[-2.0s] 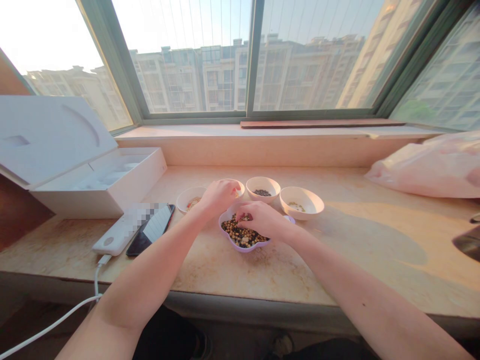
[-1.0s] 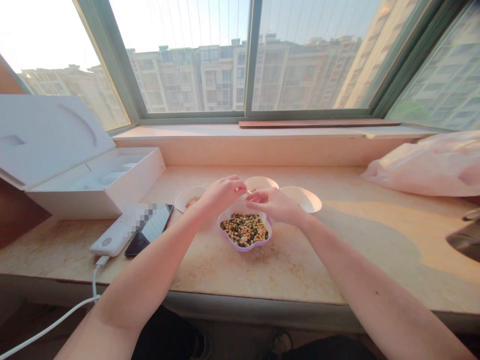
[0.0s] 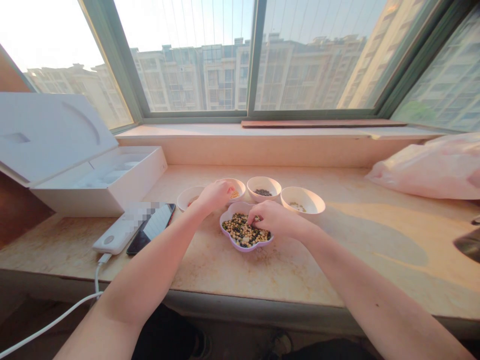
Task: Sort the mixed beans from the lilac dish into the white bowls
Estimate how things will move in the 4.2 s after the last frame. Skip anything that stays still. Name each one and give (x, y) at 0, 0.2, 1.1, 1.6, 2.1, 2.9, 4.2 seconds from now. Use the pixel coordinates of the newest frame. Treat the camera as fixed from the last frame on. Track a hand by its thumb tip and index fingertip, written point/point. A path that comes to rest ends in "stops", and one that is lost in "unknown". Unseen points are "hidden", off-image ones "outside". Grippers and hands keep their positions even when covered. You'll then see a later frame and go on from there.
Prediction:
pinch of pale green beans: (249, 223) (249, 219) (285, 193) (296, 200) hidden hidden hidden
pinch of yellow beans: hidden hidden hidden (251, 218) (252, 211) (229, 190) hidden
left hand: (233, 194)/(231, 200) (233, 194)/(233, 197) (242, 217)/(247, 225) (244, 218)/(250, 228) (245, 211)/(249, 218) (228, 190)/(230, 195) (242, 222)/(248, 227)
right hand: (258, 223)/(248, 230) (258, 222)/(250, 226) (285, 194)/(285, 196) (306, 203)/(294, 203) (298, 196)/(291, 196) (245, 236)/(241, 236) (270, 190)/(262, 190)

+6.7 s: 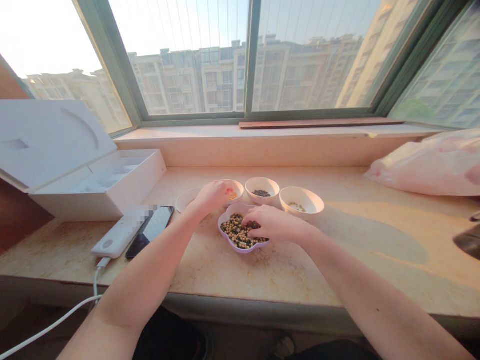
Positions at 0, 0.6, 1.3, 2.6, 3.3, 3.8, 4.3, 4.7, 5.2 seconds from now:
pinch of pale green beans: hidden hidden hidden (243, 219) (281, 182) (293, 198) hidden hidden hidden
pinch of yellow beans: hidden hidden hidden hidden hidden hidden (252, 227) (242, 197) (225, 192)
left hand: (229, 193)/(230, 199) (233, 193)/(235, 200) (234, 202)/(236, 209) (236, 207)/(239, 214) (236, 219)/(238, 224) (237, 229)/(238, 236) (247, 227)/(241, 235) (242, 199)/(239, 207) (223, 193)/(221, 200)
right hand: (250, 233)/(245, 234) (254, 225)/(242, 226) (256, 221)/(246, 224) (251, 229)/(246, 229) (280, 185)/(280, 185) (304, 203)/(291, 200) (295, 199)/(290, 197) (289, 191)/(287, 191) (258, 200)/(262, 205)

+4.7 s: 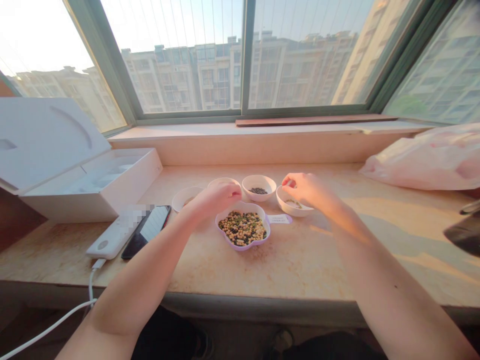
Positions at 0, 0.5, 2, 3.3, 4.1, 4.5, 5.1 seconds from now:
pinch of yellow beans: (239, 195) (222, 190) hidden hidden hidden hidden hidden
pinch of black beans: hidden hidden (241, 222) (261, 186) (256, 190) hidden hidden
pinch of yellow beans: hidden hidden hidden hidden hidden (248, 219) (229, 190)
left hand: (239, 197)/(236, 205) (220, 191)/(218, 198) (235, 197)/(234, 204) (241, 222)/(244, 228) (240, 218)/(245, 230) (243, 219)/(242, 230) (228, 192)/(228, 197)
right hand: (286, 188)/(284, 189) (255, 198)/(259, 202) (246, 223)/(241, 229) (265, 185)/(260, 190) (261, 191)/(256, 194) (261, 191)/(256, 194) (256, 192)/(254, 193)

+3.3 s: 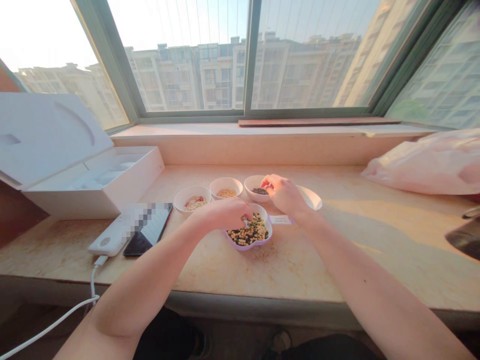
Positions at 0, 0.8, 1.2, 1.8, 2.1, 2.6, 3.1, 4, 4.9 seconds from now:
pinch of yellow beans: hidden hidden (249, 219) (231, 189) (227, 193) hidden hidden hidden hidden
pinch of black beans: hidden hidden hidden hidden hidden hidden (235, 221) (235, 212) (260, 189)
left hand: (242, 222)/(246, 229) (242, 218)/(247, 230) (245, 219)/(243, 230) (229, 192)/(230, 197) (223, 188)/(221, 194) (226, 189)/(224, 194) (228, 191)/(229, 196) (228, 193)/(229, 199) (234, 220)/(237, 228)
right hand: (267, 186)/(262, 190) (263, 191)/(258, 194) (263, 192)/(258, 194) (258, 192)/(256, 194) (254, 199)/(249, 201) (236, 241)/(233, 227) (241, 225)/(236, 228) (243, 213)/(235, 215) (262, 190)/(258, 192)

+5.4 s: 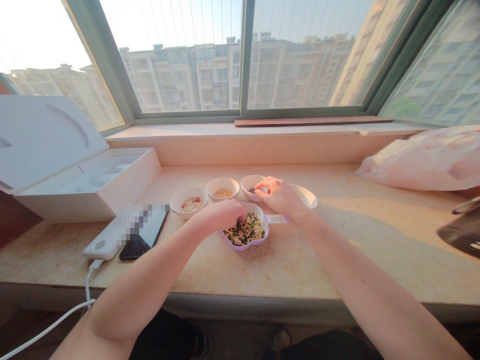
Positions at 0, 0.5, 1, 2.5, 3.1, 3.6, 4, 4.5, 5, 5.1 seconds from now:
pinch of yellow beans: hidden hidden hidden hidden (245, 219) (247, 215) (230, 187) (225, 193) hidden hidden
left hand: (233, 220)/(237, 229) (230, 195)/(240, 198) (221, 188)/(224, 188) unknown
right hand: (258, 190)/(255, 193) (251, 203)/(245, 206) (242, 224)/(235, 230) (262, 188)/(258, 190) (260, 189)/(256, 191) (259, 189)/(255, 192) (252, 198)/(247, 200) (237, 242)/(234, 228) (237, 233)/(236, 236) (237, 232)/(235, 237)

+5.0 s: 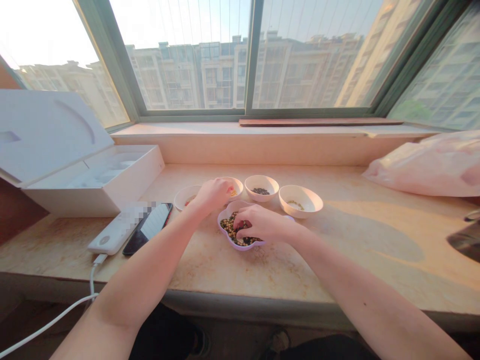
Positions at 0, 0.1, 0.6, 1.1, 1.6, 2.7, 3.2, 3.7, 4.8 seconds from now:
pinch of black beans: hidden (235, 230) (243, 208) (265, 186) (261, 189) hidden hidden hidden hidden
left hand: (229, 192)/(229, 197) (229, 193)/(229, 198) (230, 194)/(230, 198) (240, 211)/(246, 219) (243, 223)/(246, 233) (234, 190)/(243, 190) (228, 190)/(234, 191) (233, 195)/(237, 195) (234, 196)/(237, 197)
right hand: (240, 233)/(238, 236) (240, 232)/(238, 237) (245, 211)/(244, 214) (266, 188)/(264, 189) (265, 190)/(262, 192) (258, 207)/(252, 210) (249, 240)/(248, 230) (255, 224)/(249, 230) (249, 221)/(239, 226)

